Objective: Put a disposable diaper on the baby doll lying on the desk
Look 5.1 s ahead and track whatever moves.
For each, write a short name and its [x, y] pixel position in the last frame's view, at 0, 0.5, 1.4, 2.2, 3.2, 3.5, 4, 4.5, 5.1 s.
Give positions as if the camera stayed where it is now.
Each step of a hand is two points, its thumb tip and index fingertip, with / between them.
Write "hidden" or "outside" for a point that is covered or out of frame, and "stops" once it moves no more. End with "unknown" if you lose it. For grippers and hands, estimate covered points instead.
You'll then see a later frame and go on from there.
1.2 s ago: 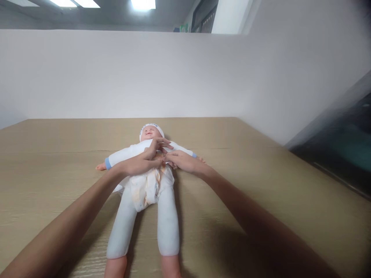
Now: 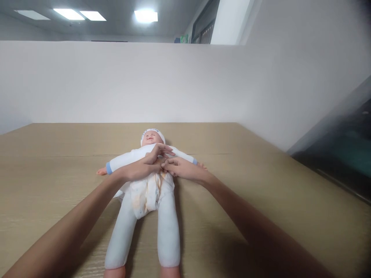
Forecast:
left hand: [166, 166]/[172, 151] [165, 165]/[173, 153] [114, 175]/[114, 176] [116, 178]/[115, 171] [118, 173]/[118, 166] [114, 176]/[117, 170] stops
right hand: [160, 165]/[167, 174] [162, 162]/[169, 171] [158, 150]/[165, 162] [128, 190]/[132, 192] [139, 173]/[132, 167] [139, 172]/[131, 171] [129, 177]/[126, 186] [124, 178]/[134, 185] [132, 158]/[138, 160]

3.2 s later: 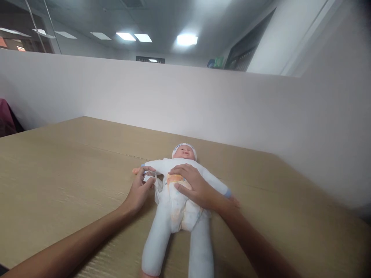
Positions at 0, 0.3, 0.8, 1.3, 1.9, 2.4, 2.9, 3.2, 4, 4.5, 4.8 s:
left hand: [154, 178]/[154, 171] [150, 180]/[151, 175] [148, 180]/[149, 175] [148, 181]/[150, 175] [148, 181]/[151, 176] [149, 182]/[153, 176] [148, 182]/[153, 176] [150, 183]/[154, 176] [165, 176]/[162, 169] [173, 179]/[171, 167] [179, 177]/[174, 168]
right hand: [176, 185]/[169, 176] [176, 183]/[168, 180] [167, 186]/[161, 193] [158, 184]/[165, 193] [168, 167]/[172, 170] [164, 170]/[173, 171] [169, 173]/[162, 173] [170, 185]/[165, 185] [175, 183]/[171, 172] [176, 185]/[172, 168] [181, 181]/[171, 169]

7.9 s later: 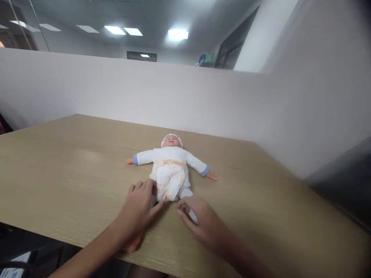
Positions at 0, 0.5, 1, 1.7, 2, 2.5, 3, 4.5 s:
white disposable diaper with orange print: [170, 180] [169, 180] [170, 183] [170, 185] [170, 183] [170, 184] [170, 187] [170, 187]
left hand: [165, 198]/[156, 195] [165, 193]/[162, 195] [164, 192]/[155, 185] [164, 193]/[161, 196] [165, 185]/[165, 189] [166, 183]/[165, 193] [161, 207]/[165, 185] [157, 208]/[163, 198]
right hand: [181, 211]/[177, 212] [173, 198]/[172, 194] [184, 198]/[192, 193] [178, 195]/[182, 198] [177, 189]/[184, 200] [178, 190]/[173, 189] [178, 204]/[176, 193] [179, 210]/[177, 198]

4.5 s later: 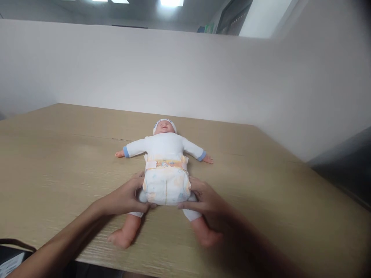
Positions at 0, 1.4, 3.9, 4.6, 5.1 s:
left hand: [152, 206]/[159, 194] [144, 194]/[155, 184] [143, 172]/[147, 180] [134, 164]/[134, 163] [144, 151]/[139, 140]
right hand: [177, 207]/[174, 194] [179, 206]/[175, 195] [186, 176]/[187, 187] [201, 166]/[198, 182] [188, 153]/[194, 143]

